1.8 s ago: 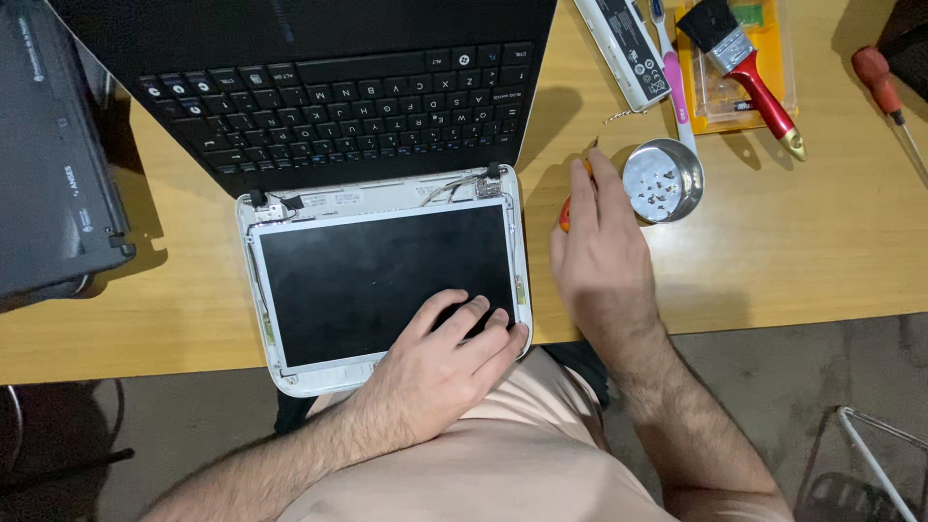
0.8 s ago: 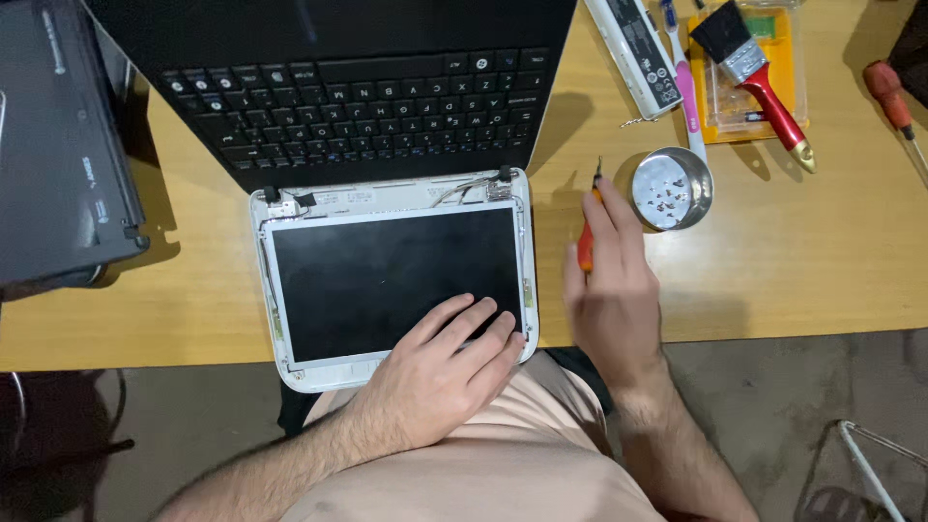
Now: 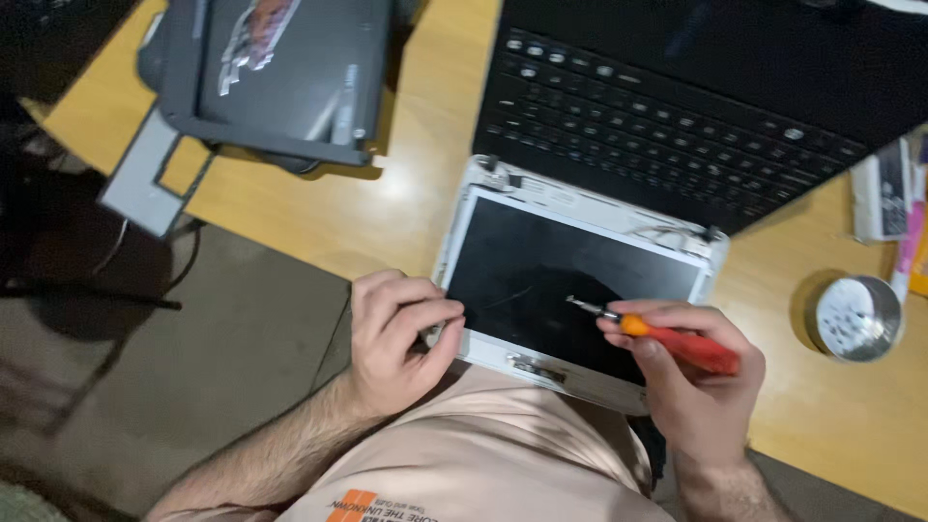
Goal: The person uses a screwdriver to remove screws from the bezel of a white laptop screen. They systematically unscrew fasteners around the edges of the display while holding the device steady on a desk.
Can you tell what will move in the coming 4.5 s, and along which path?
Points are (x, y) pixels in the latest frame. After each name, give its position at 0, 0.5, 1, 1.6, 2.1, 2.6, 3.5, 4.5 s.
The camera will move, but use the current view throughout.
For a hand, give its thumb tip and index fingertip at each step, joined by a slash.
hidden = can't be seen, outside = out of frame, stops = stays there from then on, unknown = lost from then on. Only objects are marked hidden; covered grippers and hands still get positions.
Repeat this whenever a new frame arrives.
red and orange precision screwdriver: (660, 335) (492, 262) (548, 195) (603, 166) (552, 179) (544, 193) stops
white laptop with black keyboard: (609, 191) (609, 191) (609, 191) (587, 189) (615, 186) (611, 191) stops
left hand: (457, 311)/(454, 308) (445, 334)/(409, 302) (455, 215)/(457, 175) (460, 202)/(454, 133) (469, 212)/(477, 119) (464, 216)/(477, 131) (465, 222)/(480, 138) (462, 206)/(478, 133)
right hand: (638, 335)/(642, 322) (461, 286)/(480, 251) (515, 195)/(549, 181) (547, 173)/(588, 157) (514, 177)/(534, 173) (507, 188)/(533, 183) (505, 189)/(532, 183) (501, 195)/(529, 185)

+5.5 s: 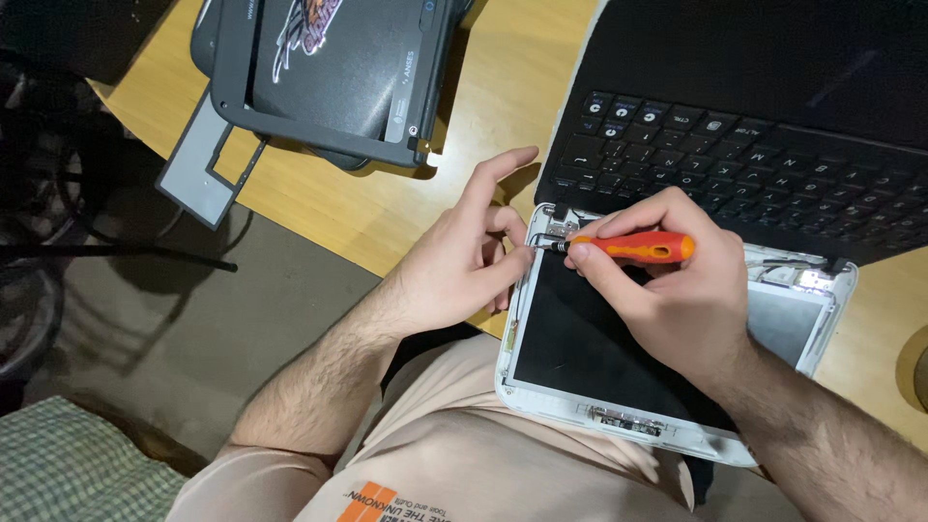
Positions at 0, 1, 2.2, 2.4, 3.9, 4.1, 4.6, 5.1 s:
red and orange precision screwdriver: (615, 246) hidden (545, 251) (541, 257) (545, 252) (535, 253) (546, 249) (551, 249)
right hand: (575, 244)/(603, 236) (543, 266)/(521, 240) (534, 265)/(542, 253) (536, 264)/(544, 261) (529, 259)/(543, 243) (524, 264)/(533, 246) (537, 257)/(557, 233) (551, 248)/(572, 234)

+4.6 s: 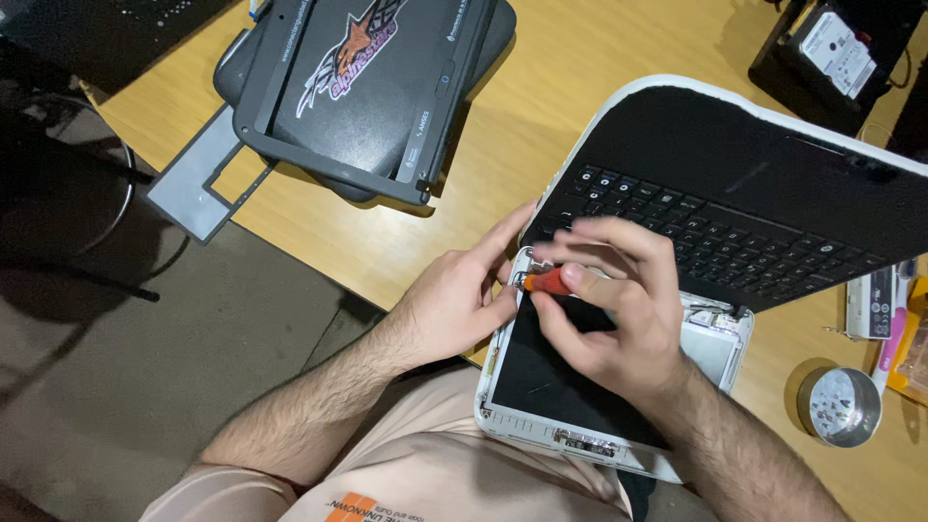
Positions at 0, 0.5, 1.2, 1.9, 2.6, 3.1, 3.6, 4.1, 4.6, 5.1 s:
red and orange precision screwdriver: (548, 281) (548, 283) (547, 279) (634, 362) (822, 447) (792, 372) (799, 366) (787, 361) (797, 396) (826, 440)
white laptop with black keyboard: (644, 267) (644, 266) (642, 269) (634, 266) (634, 266) (634, 266) (634, 266) (634, 266) (635, 268) (622, 266)
left hand: (508, 297)/(530, 205) (509, 296)/(529, 206) (506, 295)/(529, 203) (510, 278)/(516, 202) (565, 398)/(560, 329) (580, 418)/(577, 356) (590, 420)/(583, 362) (587, 414)/(580, 364) (552, 426)/(541, 381) (515, 452)/(511, 367)
right hand: (536, 289)/(561, 268) (544, 283)/(568, 271) (532, 288)/(559, 264) (596, 351)/(633, 328) (790, 432)/(822, 419) (766, 381)/(793, 360) (772, 378)/(796, 354) (756, 375)/(787, 345) (780, 398)/(800, 380) (825, 450)/(835, 434)

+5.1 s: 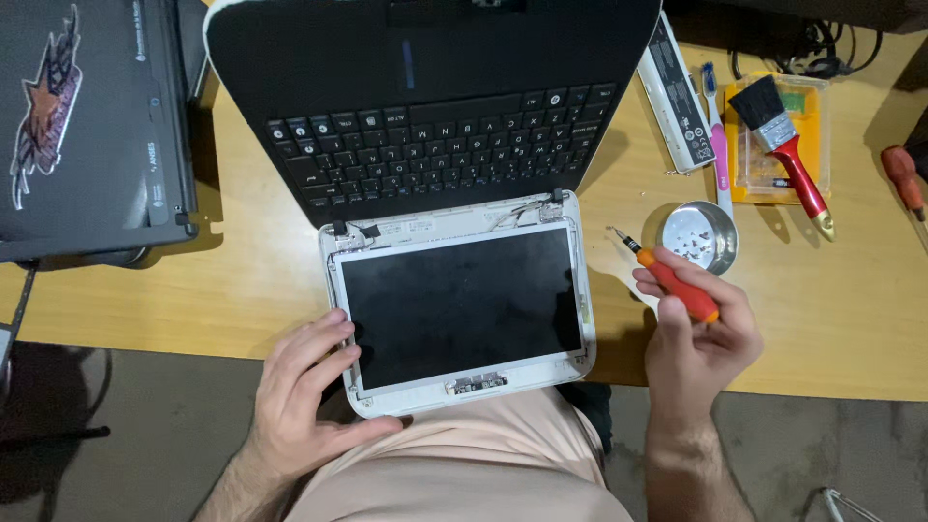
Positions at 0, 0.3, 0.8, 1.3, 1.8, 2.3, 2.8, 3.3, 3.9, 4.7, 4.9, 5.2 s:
red and orange precision screwdriver: (668, 280) (676, 266) (690, 278) (690, 286) (691, 288) (700, 287) (640, 291) (588, 304) (648, 288) (673, 249) (656, 240) (650, 234)
left hand: (405, 427)/(353, 350) (402, 414)/(357, 343) (571, 345)/(555, 297) (609, 253)/(612, 254) (590, 221)/(597, 227) (594, 334)/(572, 326) (368, 409)/(349, 404) (386, 406)/(328, 365) (522, 377)/(514, 294) (569, 354)/(558, 255) (583, 349)/(560, 254) (577, 336)/(565, 250)
right hand: (668, 290)/(677, 271) (683, 278)/(683, 257) (705, 287)/(700, 273) (709, 297)/(701, 281) (704, 295)/(703, 281) (723, 297)/(715, 283) (683, 294)/(664, 278) (597, 301)/(607, 279) (665, 283)/(668, 275) (678, 250)/(690, 237) (648, 237)/(676, 214) (644, 230)/(676, 226)

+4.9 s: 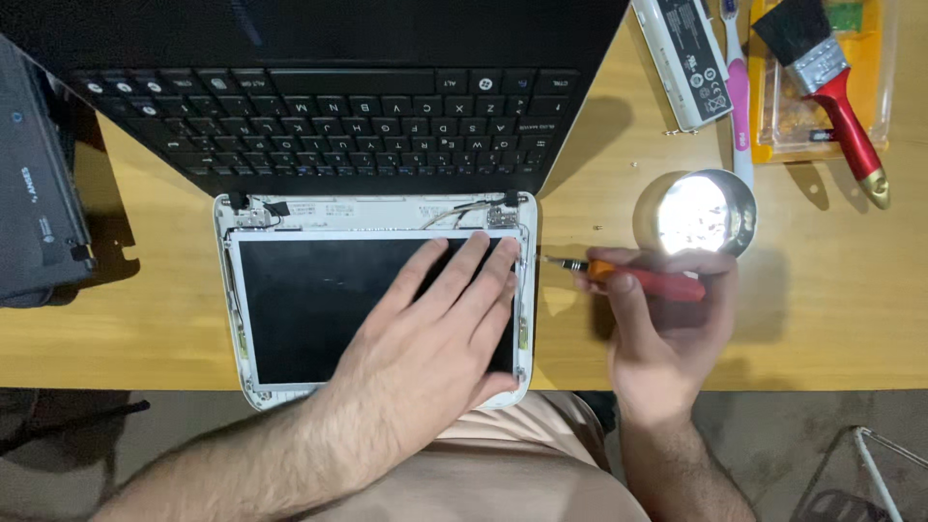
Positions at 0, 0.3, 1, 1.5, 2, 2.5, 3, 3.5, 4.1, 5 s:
red and orange precision screwdriver: (626, 277) (620, 269) (609, 268) (605, 271) (618, 279) (597, 266) (584, 253) (555, 254) (556, 248) (553, 236)
left hand: (515, 386)/(507, 275) (514, 369)/(513, 271) (523, 359)/(515, 254) (525, 345)/(521, 244) (533, 344)/(518, 241) (533, 344)/(516, 244) (532, 345)/(518, 244) (532, 348)/(522, 248) (534, 347)/(516, 260) (535, 352)/(518, 249)
right hand: (617, 272)/(658, 249) (614, 262)/(653, 266) (594, 263)/(635, 272) (590, 266)/(629, 272) (597, 274)/(654, 267) (571, 262)/(653, 269) (565, 250)/(612, 221) (556, 261)/(576, 244) (508, 262)/(535, 230) (531, 244)/(583, 228)

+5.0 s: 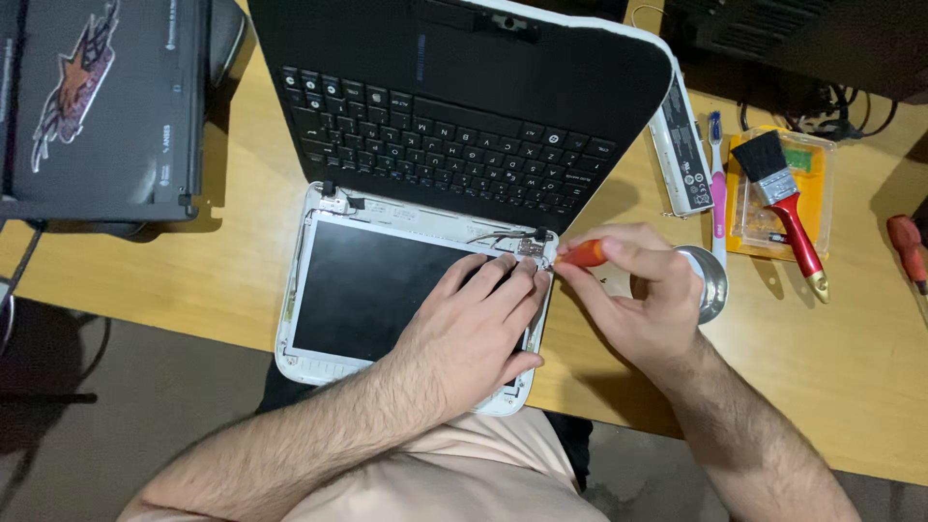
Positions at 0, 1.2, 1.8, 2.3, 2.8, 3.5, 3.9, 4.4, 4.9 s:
left hand: (540, 364)/(543, 272) (539, 359)/(537, 282) (539, 359)/(536, 284) (538, 359)/(537, 282) (539, 360)/(538, 280) (530, 382)/(538, 281) stops
right hand: (558, 264)/(610, 243) (575, 256)/(606, 234) (563, 266)/(580, 237) (560, 265)/(591, 249) (572, 264)/(597, 247) (571, 265)/(597, 247) (570, 267)/(607, 257) (577, 265)/(604, 243) (577, 264)/(606, 247)

